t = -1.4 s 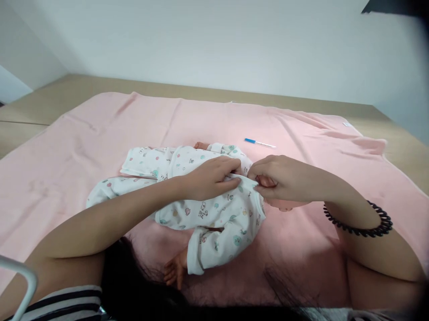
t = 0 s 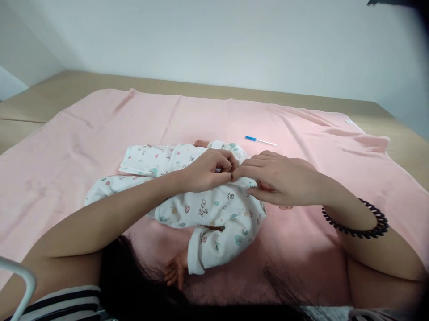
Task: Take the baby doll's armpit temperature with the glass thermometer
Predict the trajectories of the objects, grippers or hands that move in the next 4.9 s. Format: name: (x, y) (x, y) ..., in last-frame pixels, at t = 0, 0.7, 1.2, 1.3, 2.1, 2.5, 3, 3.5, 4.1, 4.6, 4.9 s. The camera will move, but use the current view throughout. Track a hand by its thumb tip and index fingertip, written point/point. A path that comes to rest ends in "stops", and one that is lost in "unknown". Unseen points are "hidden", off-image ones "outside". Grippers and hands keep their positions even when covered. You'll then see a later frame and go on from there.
left hand: (228, 178)/(220, 185) (222, 182)/(226, 178) (224, 188)/(232, 186) (223, 187)/(232, 186) (219, 187)/(232, 186) (221, 185)/(232, 179) (223, 181)/(226, 175) (220, 180)/(226, 177) (218, 184)/(226, 178) (217, 183)/(228, 177) (219, 181)/(227, 175)
right hand: (251, 188)/(234, 184) (248, 193)/(237, 194) (248, 195)/(238, 195) (248, 196)/(239, 196) (250, 193)/(237, 193) (250, 195)/(236, 189) (248, 194)/(234, 184) (248, 198)/(230, 185) (249, 201)/(230, 188) (247, 202)/(231, 188) (246, 200)/(230, 185)

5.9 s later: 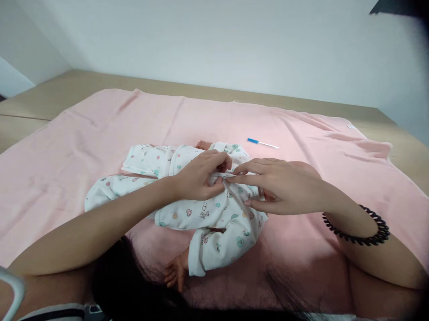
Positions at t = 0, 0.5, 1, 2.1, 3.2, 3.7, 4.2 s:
left hand: (222, 181)/(228, 173) (222, 182)/(225, 162) (226, 179)/(224, 166) (225, 182)/(215, 185) (195, 180)/(198, 182) (199, 182)/(197, 185) (202, 181)/(197, 185)
right hand: (250, 201)/(229, 184) (249, 200)/(228, 183) (249, 203)/(231, 183) (247, 204)/(230, 184) (249, 202)/(236, 190) stops

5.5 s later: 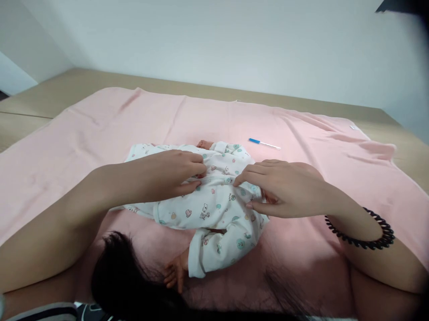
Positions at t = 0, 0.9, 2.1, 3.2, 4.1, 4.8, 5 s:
left hand: (201, 184)/(198, 189) (197, 188)/(195, 184) (196, 185)/(193, 184) (195, 183)/(180, 176) (197, 179)/(178, 170) (195, 183)/(185, 180) (192, 186)/(180, 178)
right hand: (251, 203)/(236, 190) (251, 203)/(237, 191) (250, 202)/(236, 190) (258, 192)/(240, 181) (265, 189)/(245, 182) (254, 186)/(246, 181) (254, 183)/(245, 180)

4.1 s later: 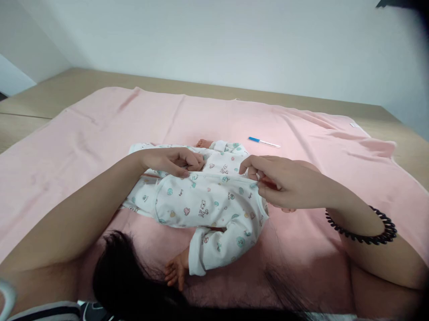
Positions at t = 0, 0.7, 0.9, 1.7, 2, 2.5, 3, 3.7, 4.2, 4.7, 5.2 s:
left hand: (196, 178)/(177, 169) (195, 182)/(185, 179) (192, 185)/(179, 177) (190, 186)/(175, 174) (191, 182)/(177, 172) (188, 182)/(178, 181) (191, 183)/(180, 182) (197, 184)/(194, 180) stops
right hand: (265, 187)/(245, 180) (254, 184)/(246, 179) (254, 181)/(245, 178) (264, 185)/(254, 177) (264, 186)/(249, 179) (268, 187)/(253, 181) (266, 189)/(249, 181) (259, 189)/(246, 182) (262, 191)/(247, 185) (262, 190)/(246, 184) (264, 189)/(250, 186)

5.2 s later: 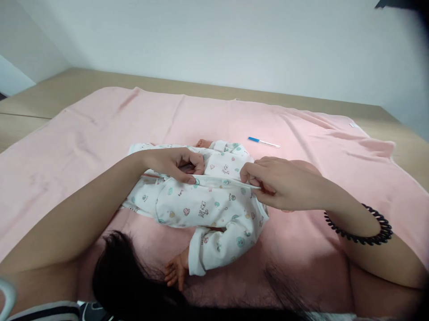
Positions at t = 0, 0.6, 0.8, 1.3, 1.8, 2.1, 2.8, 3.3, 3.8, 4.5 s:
right hand: (263, 189)/(249, 186) (262, 189)/(248, 185) (263, 189)/(250, 186) (263, 189)/(250, 187) (264, 190)/(250, 188) (263, 189)/(249, 187) (261, 189)/(249, 188) (260, 188)/(250, 188) (260, 188)/(250, 188) (284, 196)/(265, 174)

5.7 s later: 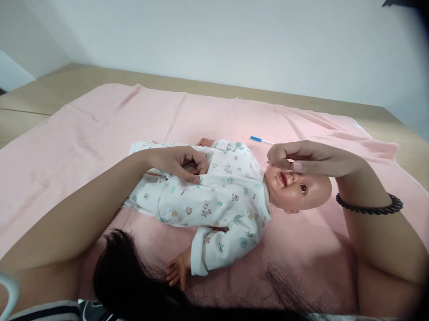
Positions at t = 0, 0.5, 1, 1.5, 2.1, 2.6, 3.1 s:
right hand: (291, 168)/(296, 172) (285, 160)/(299, 172) (281, 172)/(292, 179) (280, 174)/(294, 181) (284, 177)/(286, 183) (283, 174)/(287, 185) (267, 182)/(281, 188)

